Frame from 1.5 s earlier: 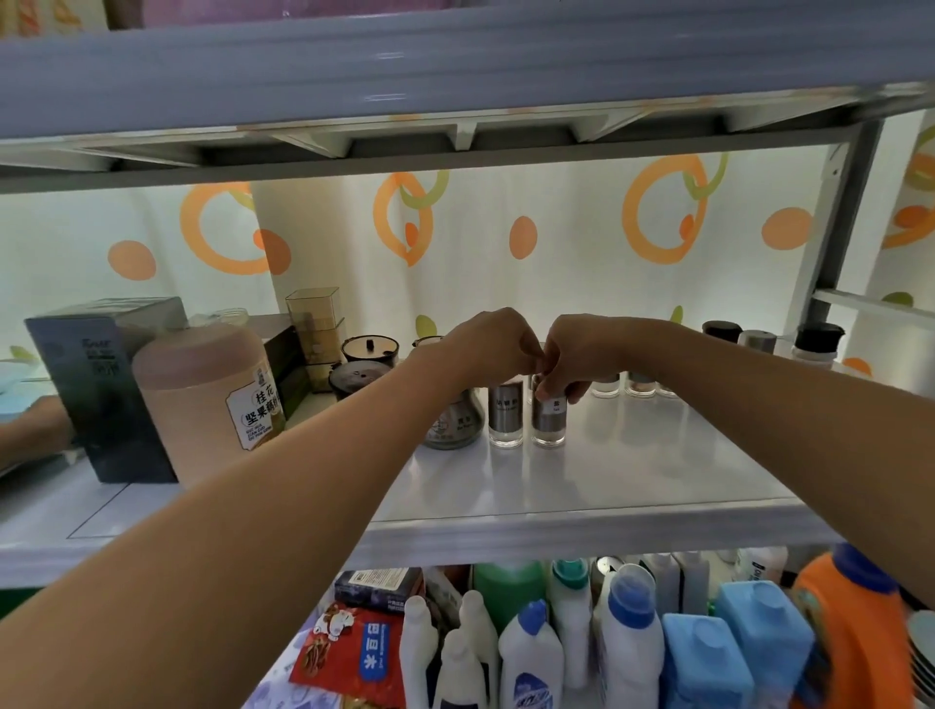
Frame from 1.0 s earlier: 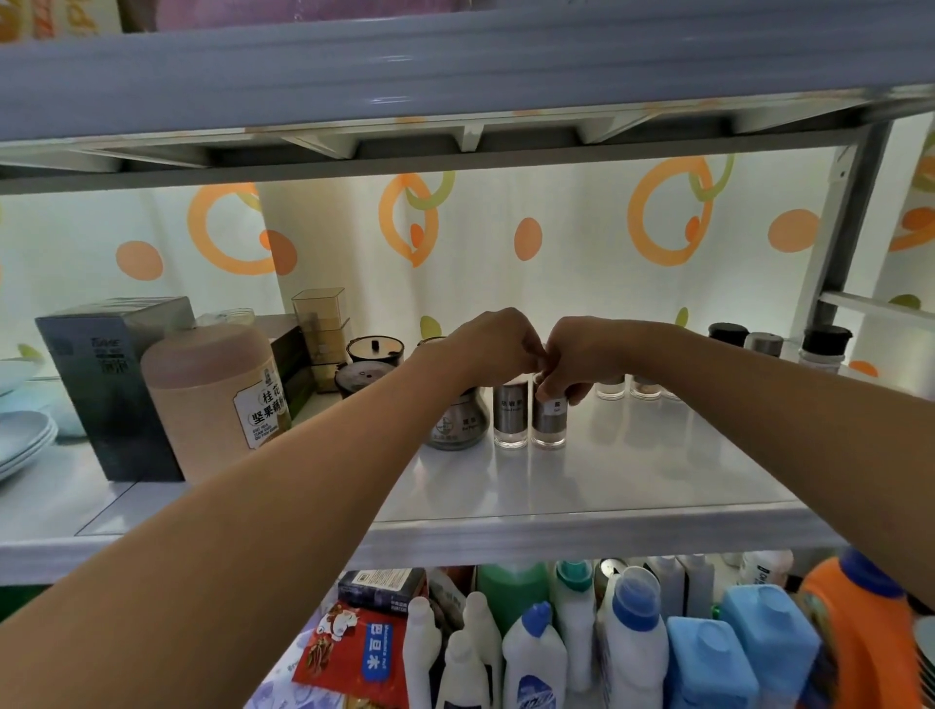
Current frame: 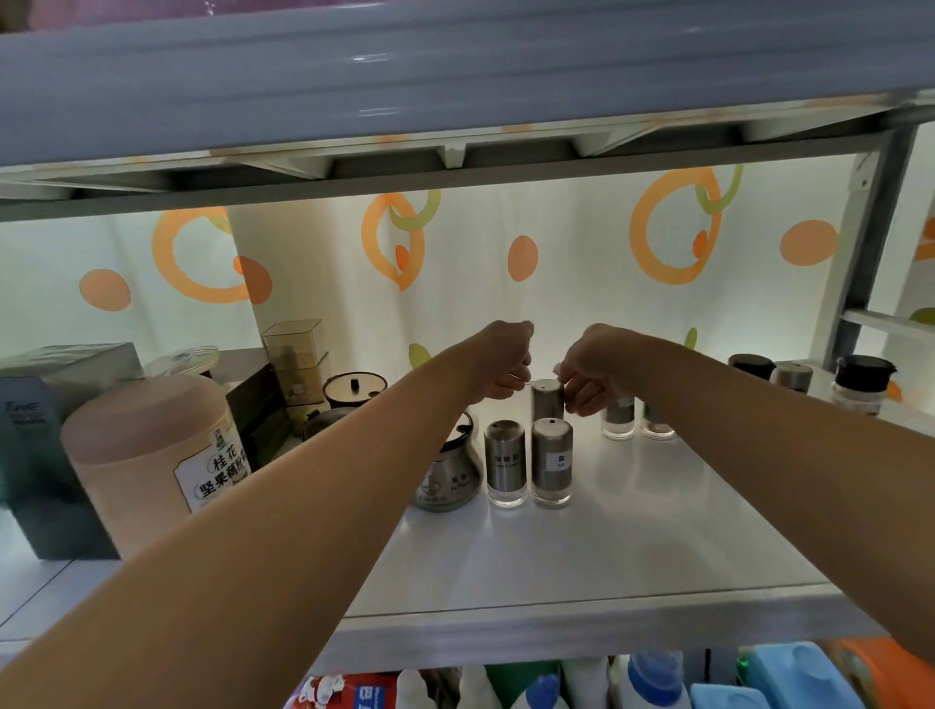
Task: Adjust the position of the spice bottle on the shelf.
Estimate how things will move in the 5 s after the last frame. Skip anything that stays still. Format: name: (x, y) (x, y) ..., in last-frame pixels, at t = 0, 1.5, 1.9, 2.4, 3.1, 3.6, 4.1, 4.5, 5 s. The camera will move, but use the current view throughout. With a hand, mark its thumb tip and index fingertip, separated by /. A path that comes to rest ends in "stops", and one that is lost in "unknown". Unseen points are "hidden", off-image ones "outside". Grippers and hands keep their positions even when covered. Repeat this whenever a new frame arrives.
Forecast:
steel shaker with glass base: (546, 401) (499, 416) stops
steel shaker with glass base: (619, 415) (619, 415) (619, 415) (619, 415) (612, 410) (547, 410) stops
steel shaker with black label: (657, 421) (657, 421) (657, 421) (657, 421) (657, 421) (657, 421) (657, 421) (657, 421) (669, 402)
left hand: (527, 331)/(534, 367) (505, 348)/(497, 392) (558, 336)/(555, 361) (603, 371)/(598, 367) (590, 373)/(595, 369) (533, 375)/(539, 369) (528, 381)/(527, 371) (561, 339)/(570, 345) (656, 370)/(655, 370)
right hand: (558, 374)/(562, 392) (505, 402)/(516, 407) (584, 347)/(586, 356) (626, 382)/(609, 352) (601, 385)/(608, 383) (541, 408)/(552, 398) (530, 411)/(538, 402) (589, 370)/(592, 361) (658, 381)/(654, 360)

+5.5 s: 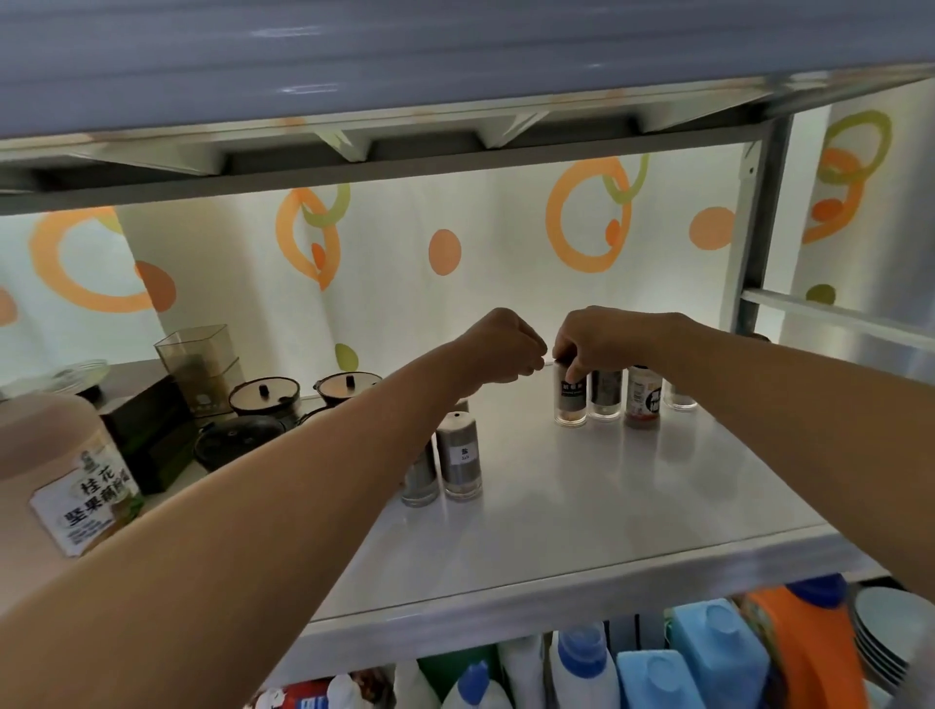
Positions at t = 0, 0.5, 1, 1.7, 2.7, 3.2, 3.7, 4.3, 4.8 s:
steel shaker with black label: (571, 392) (526, 424) (492, 432) (488, 433) (492, 417) stops
steel shaker with red lettering: (606, 392) (606, 392) (606, 392) (606, 392) (606, 389) (566, 419) (539, 437) (513, 446) (504, 447)
left hand: (535, 361)/(540, 361) (497, 367)/(504, 372) (481, 391)/(485, 393) (482, 387)/(486, 391) (550, 364)/(557, 362) (511, 375)/(544, 353) (431, 380)/(497, 368) (496, 416)/(488, 400) (489, 431)/(480, 402)
right hand: (569, 379)/(567, 374) (523, 402)/(516, 390) (495, 411)/(482, 380) (496, 412)/(481, 387) (605, 375)/(601, 357) (562, 401)/(555, 387) (526, 461)/(539, 415) (505, 472)/(520, 433) (502, 470)/(515, 430)

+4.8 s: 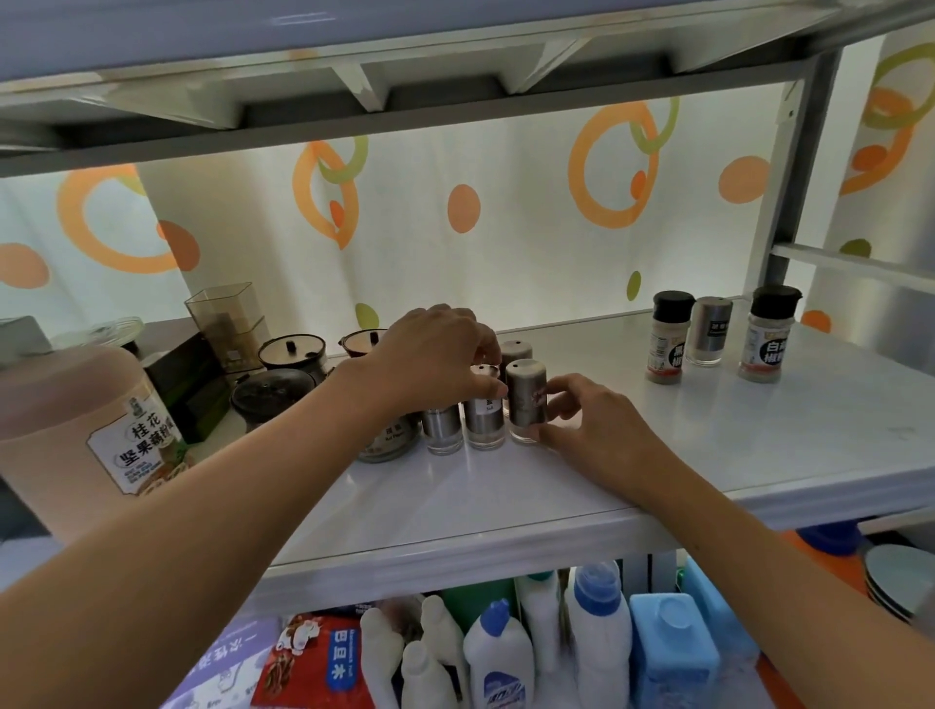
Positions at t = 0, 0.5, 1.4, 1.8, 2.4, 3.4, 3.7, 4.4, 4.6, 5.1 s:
black-capped black pepper bottle: (669, 338) (669, 338) (669, 338) (716, 316) (592, 350) (564, 361) stops
left hand: (512, 382)/(503, 355) (518, 380)/(511, 355) (573, 309)/(626, 302) (543, 306)/(599, 292) (505, 329)/(580, 308) (495, 333)/(561, 315) (496, 331)/(560, 312) (502, 327)/(565, 307) (543, 309)/(595, 284) (675, 322)/(727, 310)
right hand: (525, 421)/(537, 383) (525, 419)/(536, 377) (681, 354)/(714, 335) (634, 361)/(651, 342) (559, 381)/(577, 356) (553, 393)/(561, 355) (553, 391)/(560, 352) (552, 394)/(569, 349) (602, 388)/(619, 343) (795, 360)/(811, 334)

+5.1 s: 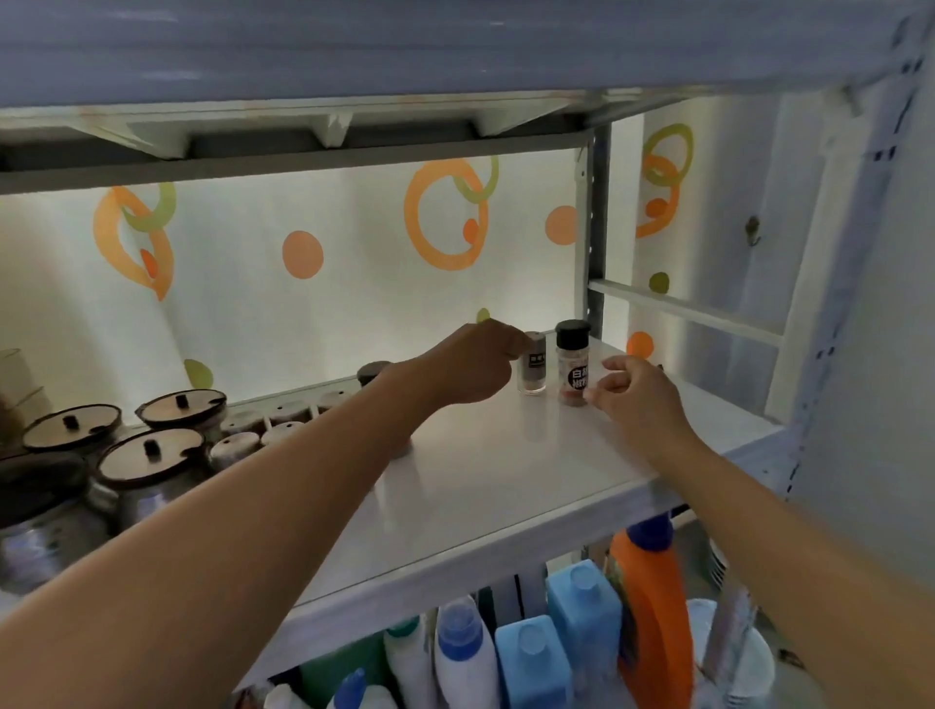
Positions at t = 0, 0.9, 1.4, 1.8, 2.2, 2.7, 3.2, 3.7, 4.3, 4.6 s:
black-capped white pepper bottle: (573, 363) (543, 378) (431, 417) (397, 427) (385, 433) (381, 435) (385, 442) stops
steel shaker with dark label: (533, 364) (533, 364) (533, 364) (533, 364) (533, 364) (533, 364) (533, 364) (533, 364) (526, 373) (505, 397)
left hand: (481, 361)/(528, 345) (459, 336)/(509, 322) (341, 357)/(397, 354) (310, 376)/(377, 374) (310, 378)/(377, 376) (306, 381)/(370, 375) (353, 354)/(411, 343) (473, 331)/(513, 328) (510, 342)/(516, 351) (479, 361)/(490, 369)
right hand: (588, 385)/(601, 360) (528, 402)/(544, 379) (415, 446)/(430, 423) (380, 454)/(399, 424) (381, 464)/(405, 426) (379, 462)/(399, 432) (430, 434)/(452, 405) (535, 368)/(566, 344) (516, 371)/(522, 359) (492, 393)/(502, 376)

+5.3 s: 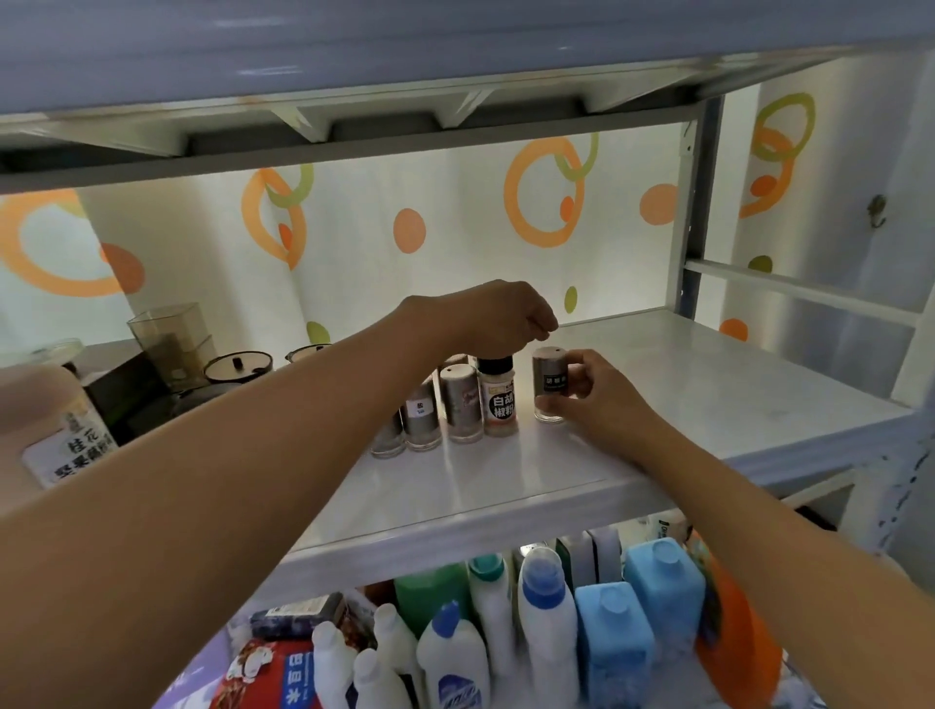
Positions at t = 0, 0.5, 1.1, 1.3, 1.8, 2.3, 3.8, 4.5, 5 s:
left hand: (509, 326)/(550, 327) (500, 327)/(545, 326) (506, 327)/(547, 330) (503, 328)/(547, 330) (480, 309)/(520, 296) (266, 437)/(297, 445) (421, 420)/(447, 416) (421, 423)/(443, 415) (396, 425)/(421, 415)
right hand: (538, 398)/(554, 359) (537, 399)/(546, 363) (531, 407)/(540, 369) (529, 408)/(539, 370) (550, 356)/(558, 347) (363, 434)/(353, 452) (512, 416)/(486, 420) (488, 409)/(467, 412) (481, 415)/(456, 417)

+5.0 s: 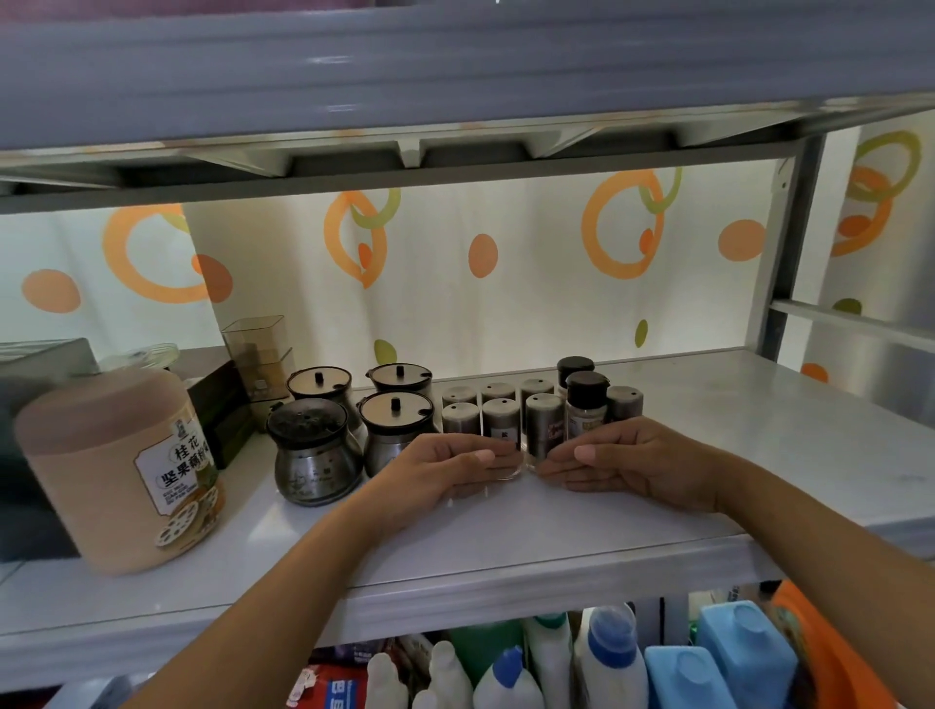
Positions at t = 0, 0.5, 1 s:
left hand: (489, 457)/(512, 448) (358, 441)/(393, 457) (286, 459)/(318, 476)
right hand: (581, 454)/(548, 454) (467, 464)/(444, 472) (437, 455)/(422, 466)

